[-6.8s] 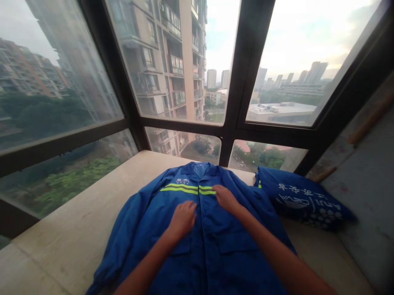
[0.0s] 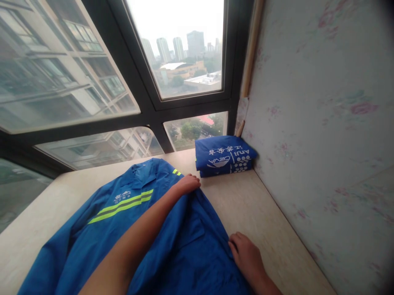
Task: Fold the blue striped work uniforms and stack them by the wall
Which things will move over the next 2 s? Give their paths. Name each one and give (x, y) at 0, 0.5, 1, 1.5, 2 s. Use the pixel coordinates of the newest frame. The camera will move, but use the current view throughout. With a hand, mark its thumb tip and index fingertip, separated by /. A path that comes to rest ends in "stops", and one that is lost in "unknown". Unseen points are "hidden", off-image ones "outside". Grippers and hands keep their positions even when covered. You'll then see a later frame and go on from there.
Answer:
blue work jacket with yellow stripes: (145, 229) (145, 232) (144, 228) (144, 224) (144, 238)
left hand: (197, 187)/(196, 189) (201, 184)/(202, 181) (198, 183)/(199, 180) (200, 183)/(200, 179) (147, 260)/(141, 247)
right hand: (233, 241)/(230, 246) (233, 236)/(232, 227) (228, 241)/(218, 227) (223, 258)/(213, 243) (223, 266)/(215, 252)

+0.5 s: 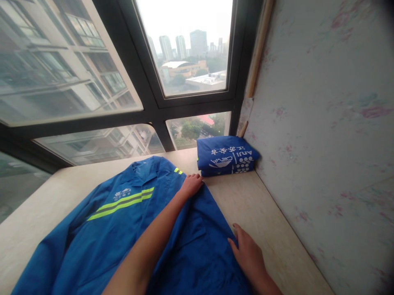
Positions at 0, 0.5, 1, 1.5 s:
left hand: (202, 183)/(203, 180) (199, 182)/(199, 180) (201, 182)/(201, 178) (146, 258)/(140, 245)
right hand: (234, 236)/(232, 227) (228, 241)/(218, 227) (222, 258)/(213, 242) (222, 266)/(215, 251)

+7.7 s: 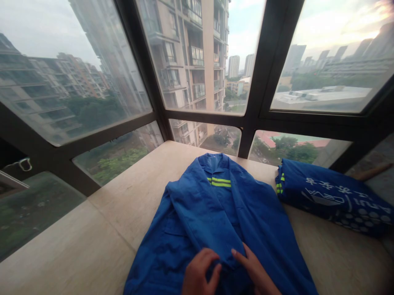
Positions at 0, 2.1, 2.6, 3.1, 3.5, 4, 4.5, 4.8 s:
blue work jacket with yellow stripes: (217, 221) (209, 219) (209, 222) (210, 217) (214, 218) stops
left hand: (220, 266)/(223, 261) (168, 181)/(169, 184) (165, 200)/(165, 198) (169, 204)/(169, 194) (185, 226)/(185, 212) (195, 185)/(197, 176) (188, 189)/(186, 183) (171, 204)/(170, 196)

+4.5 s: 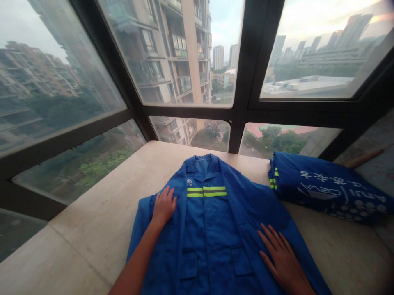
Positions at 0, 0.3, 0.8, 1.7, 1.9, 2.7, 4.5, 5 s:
blue work jacket with yellow stripes: (207, 231) (207, 231) (207, 231) (207, 231) (207, 231) (207, 229) (193, 224) (210, 231)
left hand: (175, 198)/(173, 189) (156, 218)/(155, 207) (178, 200)/(177, 189) (189, 250)/(186, 230) (188, 235)/(185, 220) outside unknown
right hand: (261, 252)/(257, 231) (261, 252)/(257, 232) (238, 192)/(234, 183) (251, 257)/(243, 237) (245, 244)/(239, 226) (307, 290)/(297, 278) (213, 206)/(205, 197) (224, 204)/(226, 194)

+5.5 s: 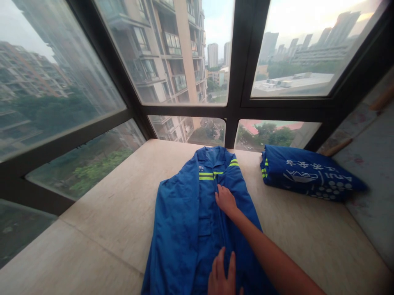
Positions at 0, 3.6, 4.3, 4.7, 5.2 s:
blue work jacket with yellow stripes: (208, 217) (225, 210) stops
left hand: (233, 287)/(233, 255) (231, 277)/(238, 260) (222, 194)/(220, 182) (216, 199)/(215, 188) (208, 165)/(204, 159)
right hand: (217, 192)/(217, 185) (228, 206)/(225, 193) (225, 187)/(222, 178) (221, 197)/(219, 186) (214, 208)/(213, 193)

